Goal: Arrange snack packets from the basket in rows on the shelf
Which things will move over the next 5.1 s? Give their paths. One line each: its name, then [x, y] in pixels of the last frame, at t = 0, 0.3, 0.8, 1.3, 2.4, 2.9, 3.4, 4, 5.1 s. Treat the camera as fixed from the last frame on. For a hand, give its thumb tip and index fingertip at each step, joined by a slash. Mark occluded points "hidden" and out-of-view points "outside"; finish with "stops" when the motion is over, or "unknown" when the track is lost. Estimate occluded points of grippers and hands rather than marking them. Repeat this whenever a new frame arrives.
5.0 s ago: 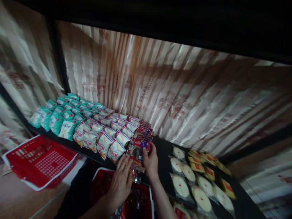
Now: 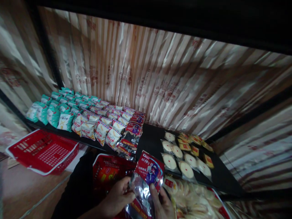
red and silver foil snack packet: [145, 184] [145, 157] [136, 128] [136, 124] [131, 134] stops
red and silver foil snack packet: hidden hidden hidden hidden hidden hidden hidden [119, 184] [138, 175]
left hand: [138, 196]/[139, 187] [132, 170]/[133, 151] [136, 146]/[139, 133] [140, 140]/[139, 130] [138, 158]/[145, 153] [100, 201]/[103, 196] [107, 205]/[106, 201] [117, 187]/[118, 185] [132, 180]/[134, 178]
right hand: [152, 184]/[149, 181] [151, 154]/[151, 149] [142, 123]/[145, 121] [142, 121]/[143, 118] [148, 144]/[150, 141] [113, 201]/[109, 197] [113, 203]/[107, 196] [123, 190]/[119, 185] [144, 184]/[140, 177]

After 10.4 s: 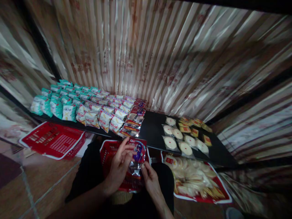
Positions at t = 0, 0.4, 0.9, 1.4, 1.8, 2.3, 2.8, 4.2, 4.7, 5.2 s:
red and silver foil snack packet: [136, 159] [143, 155] [158, 147] [158, 127] [140, 105] stops
left hand: [130, 152]/[128, 140] [138, 158]/[138, 152] [139, 140]/[142, 136] [142, 127]/[140, 119] stops
right hand: [141, 165]/[138, 168] [154, 158]/[148, 154] [164, 155]/[166, 151] [163, 129]/[165, 130] [147, 103]/[146, 106] [146, 106]/[145, 107] [145, 104]/[147, 106] unknown

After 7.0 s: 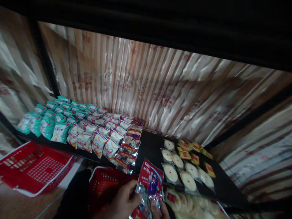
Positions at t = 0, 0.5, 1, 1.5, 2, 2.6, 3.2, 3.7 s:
red and silver foil snack packet: [147, 192] [146, 174] [146, 160] [146, 149] [136, 134] [132, 135] stops
left hand: [142, 196]/[145, 188] [133, 162]/[137, 154] [135, 160]/[136, 149] [131, 162]/[135, 150] [129, 160]/[135, 152] [130, 157]/[134, 146] stops

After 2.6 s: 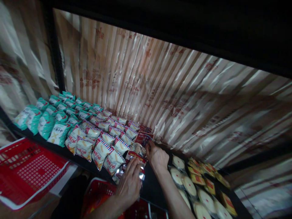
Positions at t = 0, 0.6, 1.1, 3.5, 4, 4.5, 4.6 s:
orange snack stick packet: hidden hidden hidden hidden [120, 214] outside outside
right hand: [147, 145]/[148, 142] [135, 139]/[136, 137] [135, 140]/[135, 137] unknown

